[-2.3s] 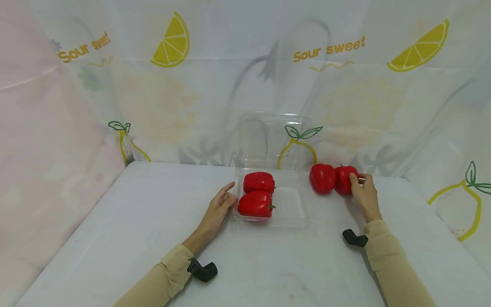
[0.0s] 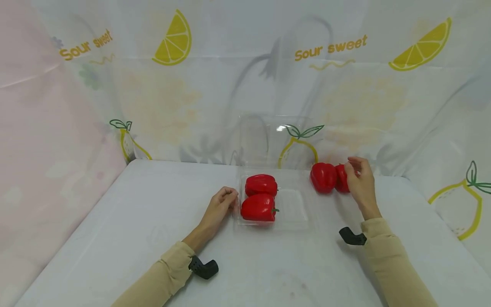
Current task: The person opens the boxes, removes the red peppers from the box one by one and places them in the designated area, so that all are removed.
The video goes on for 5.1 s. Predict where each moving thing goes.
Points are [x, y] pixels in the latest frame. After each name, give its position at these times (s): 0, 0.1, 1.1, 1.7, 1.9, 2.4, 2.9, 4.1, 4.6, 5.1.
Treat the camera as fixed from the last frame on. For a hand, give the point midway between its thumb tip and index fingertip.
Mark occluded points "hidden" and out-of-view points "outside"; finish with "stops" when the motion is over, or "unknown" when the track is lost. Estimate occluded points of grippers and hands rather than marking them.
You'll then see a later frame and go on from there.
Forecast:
right hand: [345, 160] [341, 160] [304, 173] [287, 182] [282, 186] [272, 194] [260, 203] stops

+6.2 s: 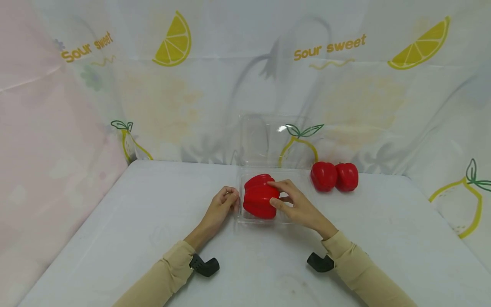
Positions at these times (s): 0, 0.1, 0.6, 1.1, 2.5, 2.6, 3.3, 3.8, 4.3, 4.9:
red bell pepper with green stem: [262, 201] [262, 201] [262, 201] [268, 197] [287, 186] [291, 186] [313, 182] [324, 181] [330, 183] [334, 190]
right hand: [265, 194] [265, 194] [266, 195] [269, 193] [288, 185] [290, 184] [313, 177] [325, 176] [332, 177] [334, 184]

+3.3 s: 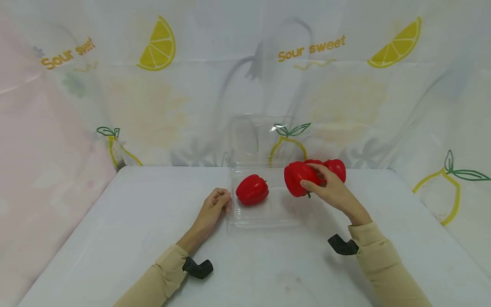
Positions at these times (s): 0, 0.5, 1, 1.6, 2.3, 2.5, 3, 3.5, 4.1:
red bell pepper with green stem: [302, 179] [312, 178] [319, 180] [322, 186] [323, 194] [322, 196] stops
right hand: [302, 175] [314, 173] [320, 174] [322, 180] [321, 188] stops

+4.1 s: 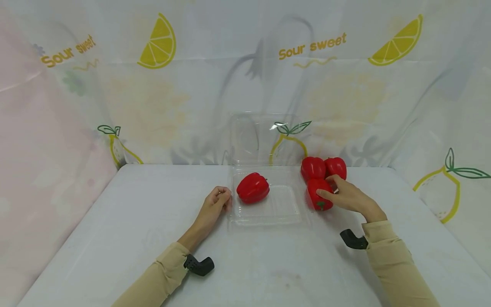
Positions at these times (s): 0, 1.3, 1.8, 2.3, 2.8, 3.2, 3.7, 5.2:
right hand: [318, 188] [293, 187] [282, 191] [275, 194] [267, 193] [263, 193] [249, 192] [247, 191]

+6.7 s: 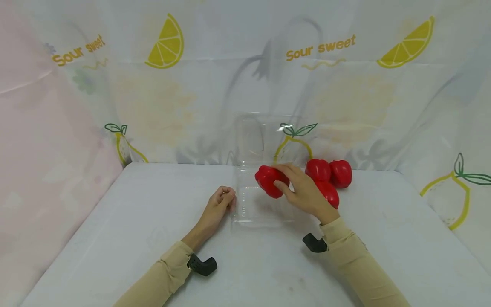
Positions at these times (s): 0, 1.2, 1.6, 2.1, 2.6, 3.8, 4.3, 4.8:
red bell pepper with green stem: [272, 181] [295, 175] [303, 173] [311, 173] [320, 171] [338, 174] [346, 176] [352, 180]
right hand: [270, 179] [295, 170] [305, 166] [313, 164] [322, 163] [341, 165] [349, 167] [355, 173]

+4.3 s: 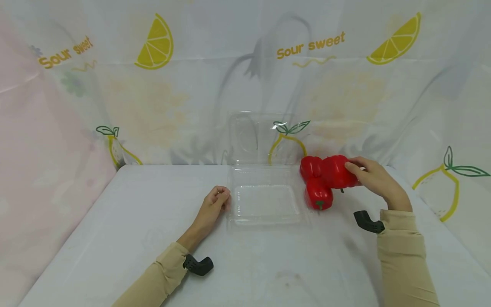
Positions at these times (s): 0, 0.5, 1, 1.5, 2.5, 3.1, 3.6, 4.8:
red bell pepper with green stem: [339, 172] [345, 176] [347, 183] [348, 188] [346, 192] stops
right hand: [342, 164] [348, 168] [347, 175] [347, 180] [345, 184] [344, 182] [348, 178] [317, 172]

